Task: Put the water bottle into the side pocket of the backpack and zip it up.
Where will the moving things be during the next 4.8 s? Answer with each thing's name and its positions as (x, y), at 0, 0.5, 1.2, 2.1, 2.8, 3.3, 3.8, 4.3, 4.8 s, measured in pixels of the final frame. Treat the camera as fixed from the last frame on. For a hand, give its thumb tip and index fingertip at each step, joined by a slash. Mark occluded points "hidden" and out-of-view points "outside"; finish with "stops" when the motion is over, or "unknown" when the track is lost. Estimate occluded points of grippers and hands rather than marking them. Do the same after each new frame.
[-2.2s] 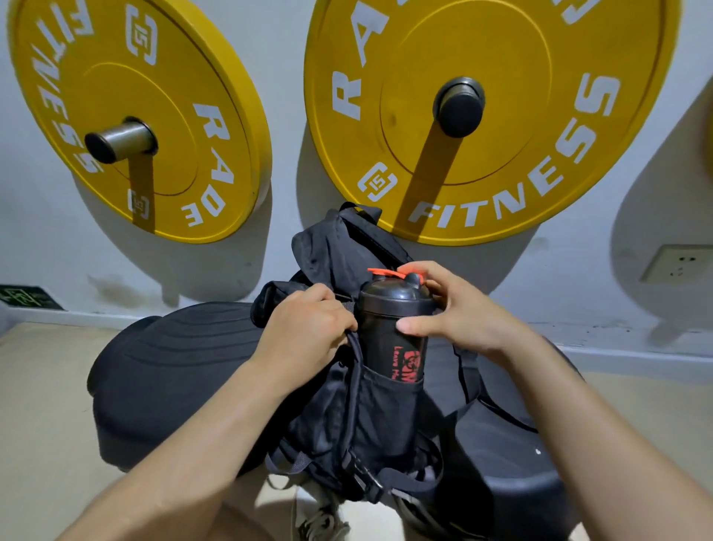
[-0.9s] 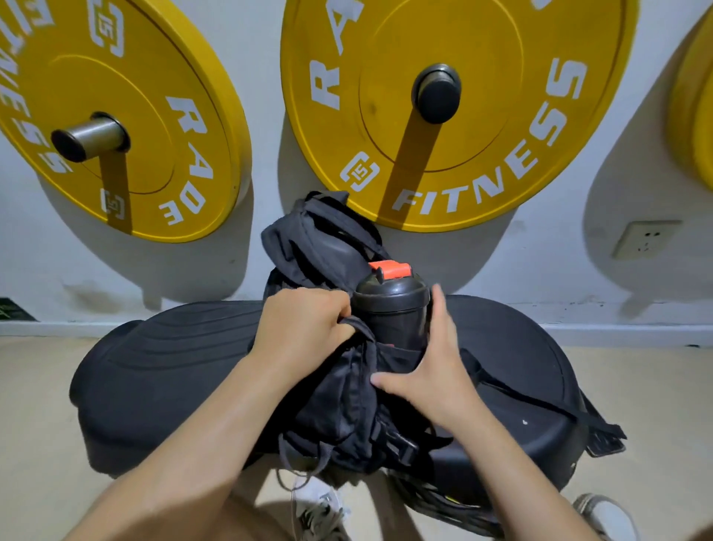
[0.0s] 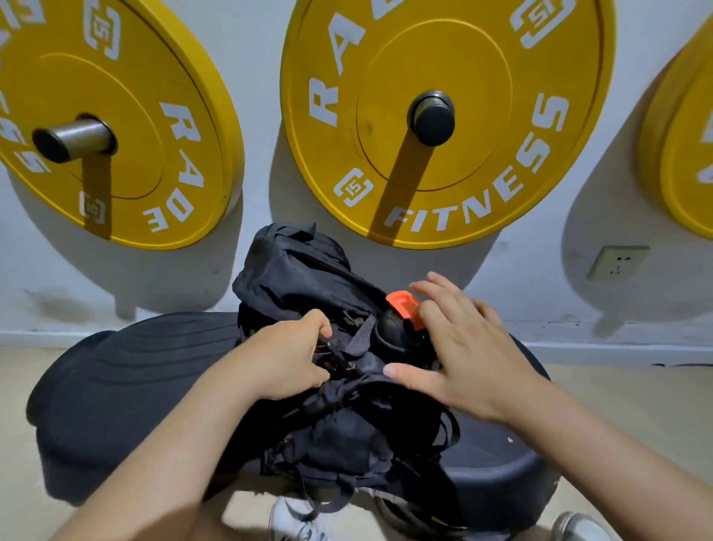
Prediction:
black shaker bottle with orange cap: (402, 329) hidden hidden hidden (463, 300) stops
black backpack: (340, 368) (328, 364) (343, 362) (341, 372) (352, 369) (354, 372) (357, 370) (353, 371) (351, 375)
left hand: (330, 371)/(334, 337) (324, 344)/(310, 358) (319, 260)/(314, 262) (398, 332)/(386, 333) (372, 311)/(360, 321) (367, 326)/(358, 327) (377, 292)/(350, 305) (317, 261)/(302, 280) (325, 238)/(325, 257)
right hand: (386, 364)/(410, 314) (378, 337)/(371, 346) (400, 332)/(406, 318) (387, 318)/(424, 332) (403, 344)/(395, 333) (390, 327)/(394, 329) (373, 336)/(383, 334) (413, 325)/(428, 323) (353, 279)/(358, 272)

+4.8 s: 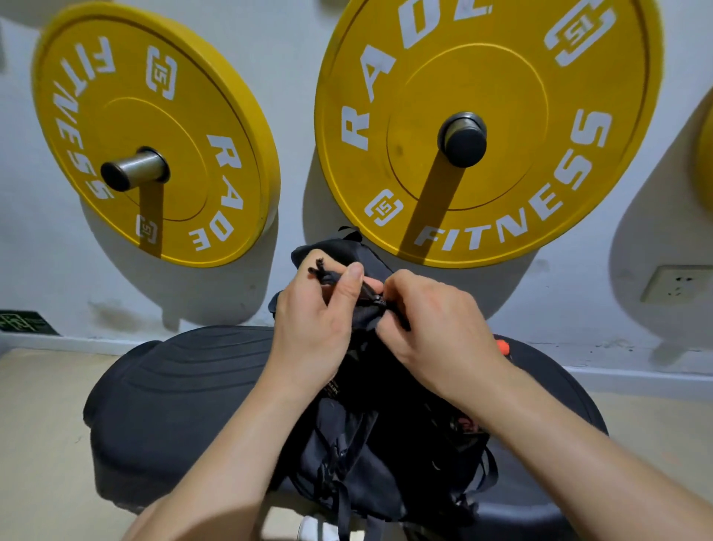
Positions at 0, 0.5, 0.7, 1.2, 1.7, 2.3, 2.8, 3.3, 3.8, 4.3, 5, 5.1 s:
black backpack: (379, 402) (377, 396) (363, 390) (366, 377) (399, 375) (412, 381) (410, 379) (397, 388) (390, 384) (418, 387) (423, 429) (420, 431)
left hand: (354, 263)/(354, 282) (339, 242)/(327, 266) (340, 268)/(343, 275) (338, 260)/(354, 282) (395, 264)/(406, 264) (446, 261)/(417, 284) (379, 272)/(388, 284) (385, 273)/(382, 282) (375, 266)/(368, 274) (389, 236)/(390, 259) (394, 305)/(396, 280) (386, 296)/(399, 261)
right hand: (381, 303)/(386, 296) (355, 286)/(366, 261) (374, 289)/(368, 267) (413, 301)/(403, 285) (454, 298)/(438, 286) (441, 302)/(439, 291) (486, 288)/(484, 284) (384, 263)/(388, 272) (375, 226)/(401, 253) (413, 247)/(409, 248) (364, 258)/(415, 268) (363, 240)/(410, 263)

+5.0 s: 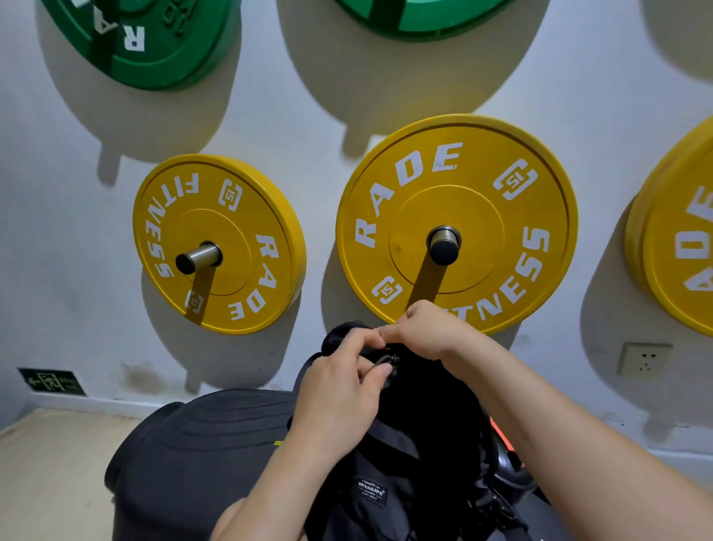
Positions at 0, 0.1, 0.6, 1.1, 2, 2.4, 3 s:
black backpack: (407, 452) (404, 453) (401, 430) (417, 438) (436, 444) (413, 437) (328, 371)
left hand: (388, 363)/(389, 347) (382, 357)/(391, 335) (323, 331)/(335, 337) (302, 349)/(313, 368) (304, 389)/(295, 397) (355, 364)/(360, 347) (254, 317)/(255, 312)
right hand: (369, 332)/(402, 340) (369, 320)/(398, 336) (414, 307)/(417, 307) (392, 336)/(405, 340) (374, 360)/(377, 371) (387, 368)/(386, 312) (354, 265)/(358, 259)

